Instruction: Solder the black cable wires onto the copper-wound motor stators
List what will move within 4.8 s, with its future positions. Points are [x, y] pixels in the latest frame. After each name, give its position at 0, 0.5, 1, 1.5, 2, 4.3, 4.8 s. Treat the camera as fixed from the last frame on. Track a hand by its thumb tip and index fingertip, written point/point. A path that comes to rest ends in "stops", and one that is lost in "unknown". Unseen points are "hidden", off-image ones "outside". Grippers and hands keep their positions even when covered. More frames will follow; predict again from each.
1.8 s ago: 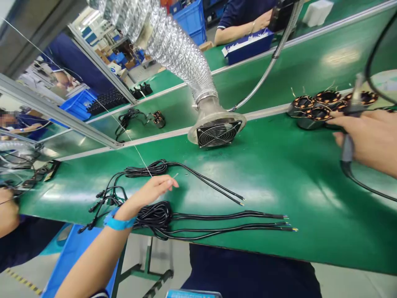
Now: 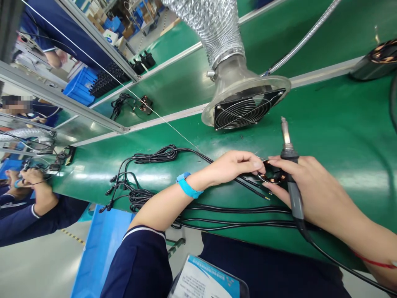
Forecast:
soldering iron: [292, 175] [294, 175] [340, 180] [313, 177] [300, 176] hidden hidden
copper-wound motor stator: [273, 172] [274, 171] [273, 163] stops
thin silver solder wire: [180, 134] [178, 137] [186, 124] [171, 135] [177, 128] [180, 130] [180, 130]
left hand: [268, 164]/[261, 171] [268, 177]/[266, 186] [260, 178]/[251, 179] [259, 168]/[251, 167] [267, 175]/[253, 180] [251, 164]/[246, 169] [251, 163]/[245, 169]
right hand: [267, 183]/[267, 163] [268, 180]/[266, 160] [295, 178]/[296, 155] [272, 177]/[280, 155] [264, 178]/[270, 154] unknown

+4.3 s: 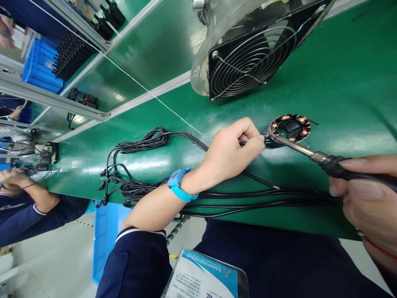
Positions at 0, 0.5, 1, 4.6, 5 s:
soldering iron: hidden hidden [352, 145] [344, 169] [372, 141]

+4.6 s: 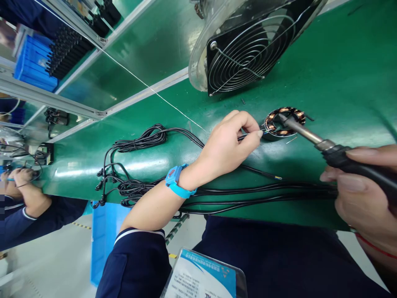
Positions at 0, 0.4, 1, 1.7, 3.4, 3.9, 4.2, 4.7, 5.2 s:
soldering iron: [344, 161] [374, 129] [323, 134] [328, 143] hidden [360, 164] [351, 151] [338, 132] [310, 140]
copper-wound motor stator: [283, 124] [284, 124] [282, 122] [281, 123] [286, 124] [286, 124] [286, 124] [283, 123] [288, 142]
thin silver solder wire: [158, 96] [158, 95] [153, 96] [159, 86] [168, 105] [167, 104] [167, 102] [160, 101] [156, 105]
left hand: [257, 131]/[255, 138] [258, 131]/[255, 137] [260, 133]/[257, 139] [259, 137]/[260, 144] [264, 141]/[264, 146] [266, 140]/[264, 145] [267, 140]/[264, 145] [264, 141]/[262, 135] [272, 135]/[255, 141]
right hand: [318, 176]/[320, 155] [321, 129]/[318, 92] [280, 137]/[291, 103] [280, 138]/[288, 100] unknown

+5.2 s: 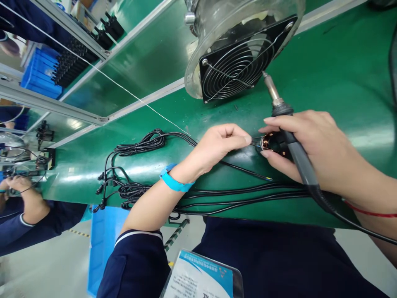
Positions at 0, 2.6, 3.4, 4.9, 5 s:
soldering iron: [293, 142] [302, 163] [295, 155] [357, 124] [366, 125]
copper-wound motor stator: [275, 144] [172, 104] stops
copper-wound motor stator: hidden hidden hidden [291, 126] [269, 146]
thin silver solder wire: [155, 112] [151, 110] [162, 98] [138, 103] [141, 104]
left hand: [260, 138]/[246, 143] [226, 132]/[233, 131] [249, 155]/[257, 141] [241, 134]/[238, 134] [240, 132]/[240, 130]
right hand: [263, 149]/[262, 124] [302, 165]/[295, 162] [266, 155]/[265, 132] [307, 130]/[315, 115] [298, 140]/[309, 122]

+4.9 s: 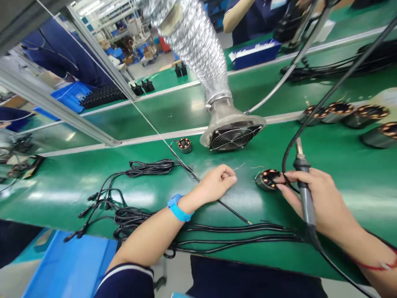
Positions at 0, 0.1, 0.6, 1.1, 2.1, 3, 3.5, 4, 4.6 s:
soldering iron: [304, 186] [306, 188] [264, 194] [271, 190] [276, 188] [302, 193] [289, 193] [282, 197] hidden
copper-wound motor stator: [269, 180] [256, 191] [247, 195] [251, 192] [256, 189] [259, 183] stops
thin silver solder wire: [164, 141] [165, 142] [168, 138] [170, 146] [171, 146] [180, 142] [177, 143] [183, 138] [170, 146]
left hand: [236, 179]/[234, 178] [236, 177]/[235, 176] [233, 185]/[231, 189] [241, 194]/[235, 196] [250, 193]/[250, 203] [259, 202]/[244, 198] [251, 187]/[241, 202] [249, 206]/[240, 220] [242, 184]/[239, 186]
right hand: [279, 184]/[282, 176] [274, 191]/[279, 180] [246, 205]/[244, 186] [249, 199]/[248, 180] [255, 196]/[254, 177] [269, 198]/[280, 175] [259, 192]/[269, 172] [254, 200]/[261, 179] unknown

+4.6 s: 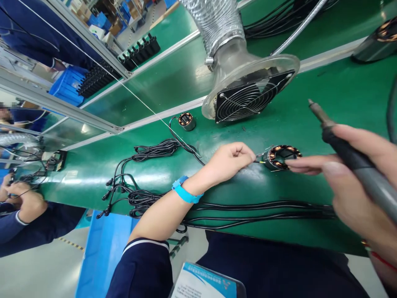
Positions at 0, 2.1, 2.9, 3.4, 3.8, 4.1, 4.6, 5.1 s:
soldering iron: hidden [329, 160] [302, 157] [330, 166] [325, 185] [323, 196] [321, 195] [328, 185]
thin silver solder wire: [166, 124] [171, 126] [169, 123] [168, 129] [174, 127] stops
left hand: [257, 159]/[253, 162] [260, 149]/[256, 154] [261, 153]/[256, 158] [260, 163]/[255, 168] stops

